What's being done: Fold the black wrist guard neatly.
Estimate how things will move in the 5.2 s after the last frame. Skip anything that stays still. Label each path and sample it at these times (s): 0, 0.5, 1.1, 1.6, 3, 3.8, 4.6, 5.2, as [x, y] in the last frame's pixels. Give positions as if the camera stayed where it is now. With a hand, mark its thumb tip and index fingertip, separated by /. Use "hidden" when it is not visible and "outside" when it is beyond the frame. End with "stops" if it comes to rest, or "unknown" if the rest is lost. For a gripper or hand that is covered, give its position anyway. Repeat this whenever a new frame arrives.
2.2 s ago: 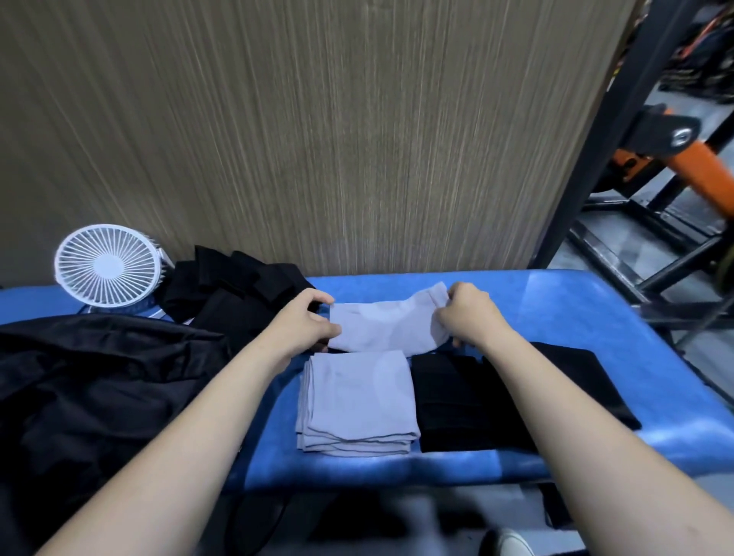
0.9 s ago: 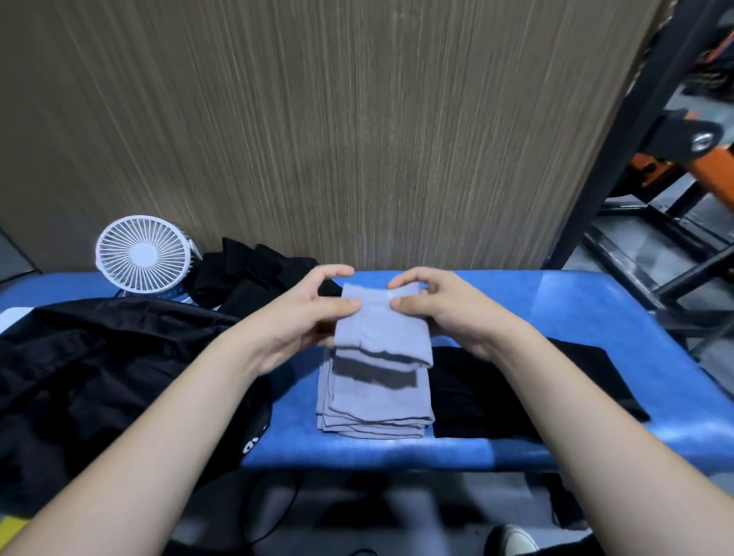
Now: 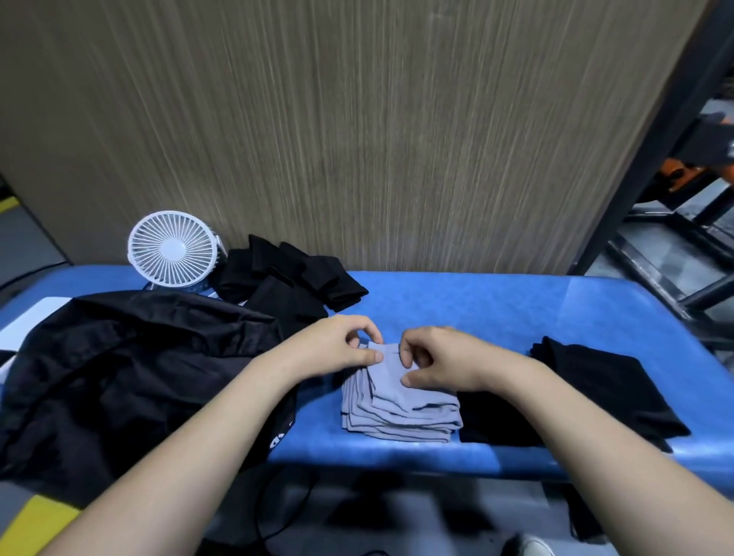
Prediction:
black wrist guard: [330, 281] [336, 280] [377, 312] [386, 300] [408, 313] [380, 310] [517, 359] [514, 379]
left hand: [383, 356]/[380, 347] [332, 289]/[313, 258] [350, 292]/[355, 290] [369, 274]/[364, 274] [356, 311]/[358, 294] [369, 312]/[358, 285] [476, 332]/[465, 308] [480, 356]/[480, 341]
right hand: [402, 379]/[407, 363] [406, 309]/[411, 317] [384, 318]/[403, 302] [373, 312]/[410, 270] [406, 325]/[434, 297] [403, 294]/[401, 288] [506, 331]/[502, 320] [490, 349]/[491, 337]

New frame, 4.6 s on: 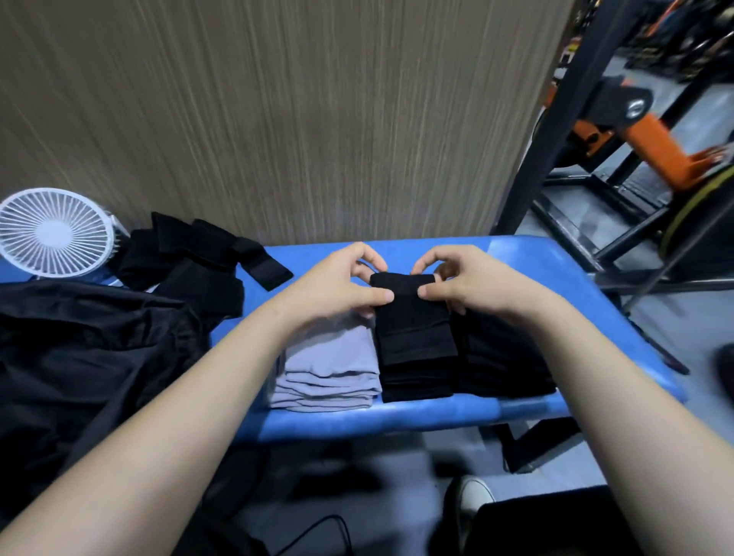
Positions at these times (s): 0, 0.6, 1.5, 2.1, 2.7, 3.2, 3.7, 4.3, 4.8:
black wrist guard: [411, 315] [417, 336] [390, 330] stops
black wrist guard: [204, 289] [204, 289] [225, 295] [235, 300] [222, 296] [241, 313] [241, 277] [298, 279] [328, 286]
left hand: [391, 295]/[382, 273] [401, 319]/[402, 304] [226, 299]/[222, 270] [246, 300]/[246, 274] [230, 331]/[189, 264] [214, 307]/[212, 296] [209, 260]/[212, 250] [281, 263]/[266, 239] [303, 276]/[311, 270]
right hand: [421, 292]/[417, 281] [410, 311]/[412, 299] [305, 278]/[312, 278] [255, 302]/[264, 273] [233, 317]/[218, 296] [231, 315]/[224, 284] [277, 271]/[255, 262] [357, 255]/[357, 248] [329, 273]/[336, 257]

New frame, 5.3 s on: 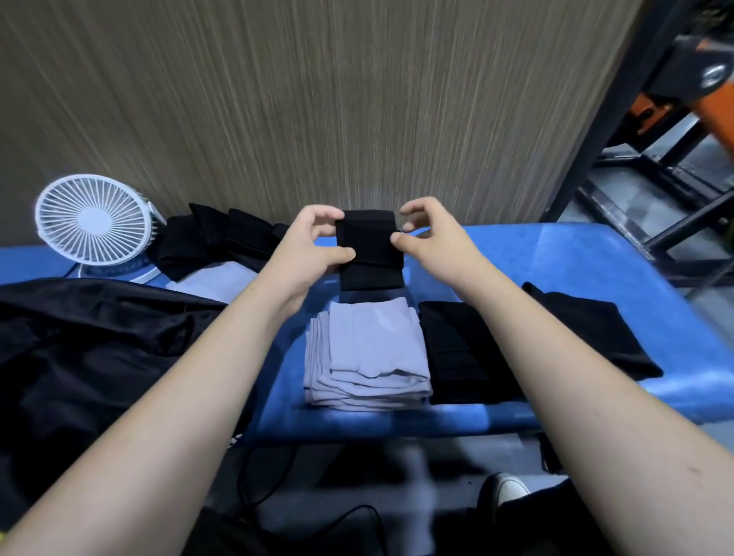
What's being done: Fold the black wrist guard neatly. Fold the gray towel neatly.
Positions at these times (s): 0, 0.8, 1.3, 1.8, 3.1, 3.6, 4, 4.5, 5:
black wrist guard: [369, 249] [482, 316] [464, 334] [435, 333] stops
gray folded towel: [216, 283] [216, 283] [216, 283] [216, 283] [292, 235] [317, 267] [338, 269] [346, 280] [342, 277]
left hand: [351, 254]/[344, 218] [453, 300]/[447, 273] [451, 309]/[443, 295] [324, 266]/[332, 265] [264, 212]/[288, 229] [264, 259]/[266, 254] [267, 276]/[264, 269] [276, 290]/[284, 263] [285, 284]/[291, 263]
right hand: [393, 236]/[401, 214] [473, 299]/[463, 271] [458, 319]/[446, 295] [395, 267]/[392, 266] [302, 253]/[308, 261] [375, 238]/[371, 240] [415, 248]/[420, 247] [429, 262]/[413, 239] [404, 243]/[388, 238]

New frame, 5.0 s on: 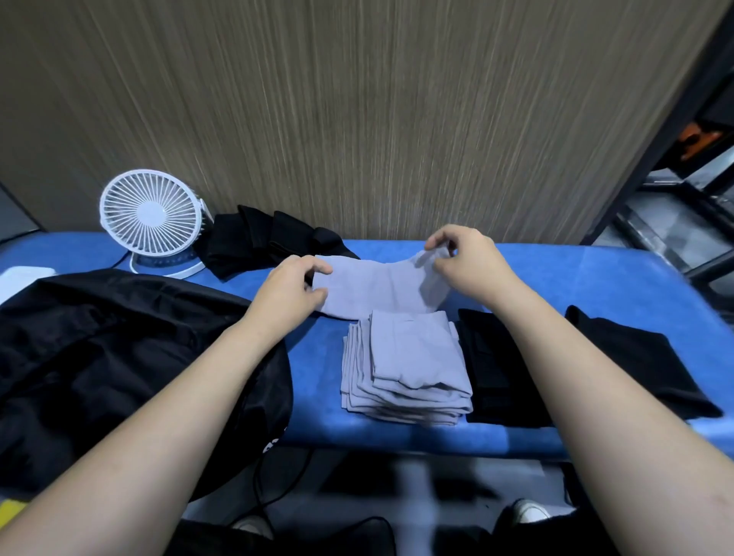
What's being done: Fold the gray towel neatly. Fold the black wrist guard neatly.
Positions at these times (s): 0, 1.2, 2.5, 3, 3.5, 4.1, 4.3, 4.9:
gray folded towel: [378, 287] [355, 262] [411, 352] [419, 349] stops
black wrist guard: [294, 234] [294, 234] [294, 234] [294, 234] [291, 240] [300, 240] [328, 240] [395, 267]
left hand: [322, 289]/[329, 269] [320, 257]/[318, 254] [402, 347]/[401, 301] [401, 343]/[398, 310] [286, 239]/[272, 229] [286, 243]/[277, 245] [314, 241]/[306, 239] [382, 269]/[356, 261]
right hand: [445, 257]/[428, 251] [390, 268]/[381, 256] [417, 360]/[425, 337] [410, 358]/[424, 332] [341, 257]/[362, 246] [385, 259]/[390, 251] [426, 263]/[434, 258] [450, 259]/[454, 257]

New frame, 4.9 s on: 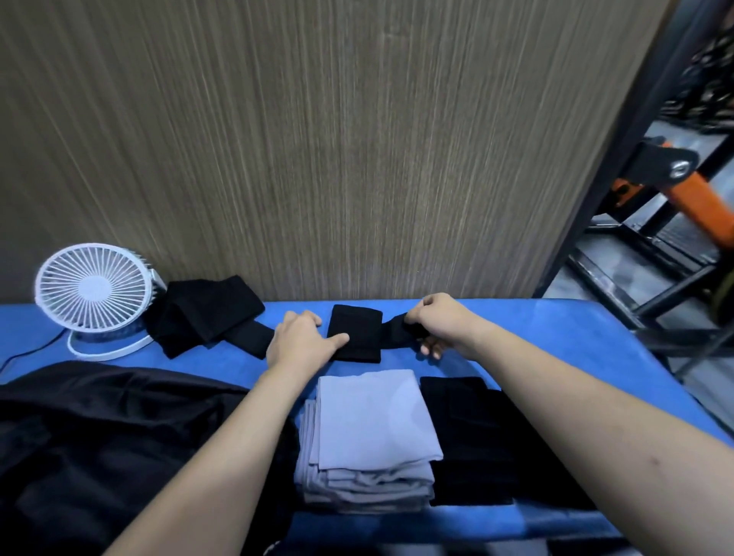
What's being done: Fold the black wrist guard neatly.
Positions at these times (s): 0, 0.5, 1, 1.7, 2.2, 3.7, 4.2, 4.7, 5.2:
black wrist guard: [356, 332] [355, 334] [389, 316] [472, 404] [467, 410] stops
black wrist guard: [224, 307] [224, 307] [224, 307] [224, 307] [224, 307] [255, 308] [366, 344] [356, 345] [355, 332]
left hand: [345, 333]/[319, 324] [350, 332]/[329, 332] [379, 310]/[361, 268] [468, 398]/[453, 368] [472, 390]/[446, 372] [241, 317]/[221, 317] [344, 336]/[346, 339] [334, 324]/[334, 327] [341, 331]/[343, 324]
right hand: [411, 321]/[414, 318] [386, 321]/[389, 314] [405, 316]/[400, 292] [486, 403]/[478, 381] [483, 395]/[467, 381] [313, 314]/[321, 317] [425, 326]/[431, 332] [350, 336]/[357, 346] [381, 339]/[372, 320]

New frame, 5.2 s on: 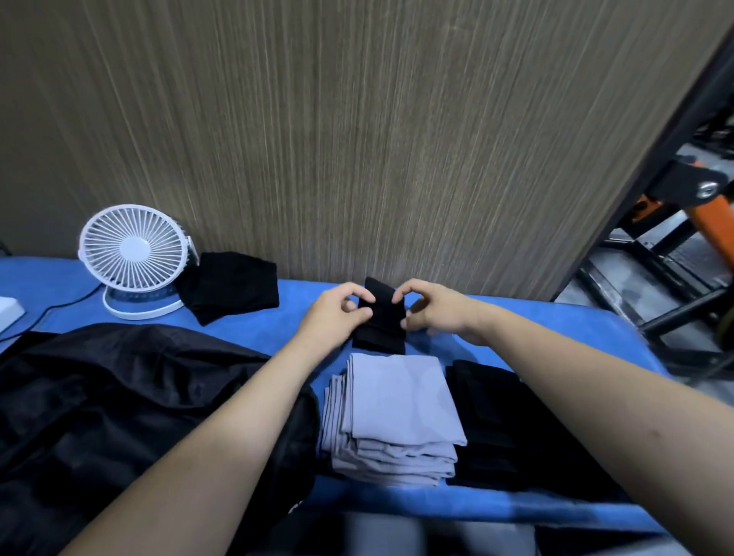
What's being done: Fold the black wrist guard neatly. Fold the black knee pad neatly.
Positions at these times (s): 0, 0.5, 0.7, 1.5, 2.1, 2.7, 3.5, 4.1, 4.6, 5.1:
black wrist guard: [382, 315] [466, 309] [501, 364] [493, 399] [486, 396] stops
black knee pad: [229, 285] [229, 285] [229, 285] [229, 285] [229, 285] [230, 286] [280, 262] [361, 289] [409, 313] [409, 327]
left hand: [367, 314]/[371, 307] [438, 297]/[452, 294] [478, 356]/[490, 354] [472, 378]/[479, 379] [226, 312]/[217, 285] [222, 297]/[214, 294] [245, 300]/[246, 283] [296, 278]/[295, 282] [334, 304]/[327, 291] [351, 326]/[353, 305]
right hand: [405, 325]/[397, 306] [485, 313]/[476, 303] [525, 370]/[514, 354] [506, 396]/[499, 374] [283, 314]/[284, 288] [257, 286]/[267, 270] [317, 255]/[305, 247] [460, 283]/[425, 264] [466, 295]/[476, 292] [463, 308]/[455, 308]

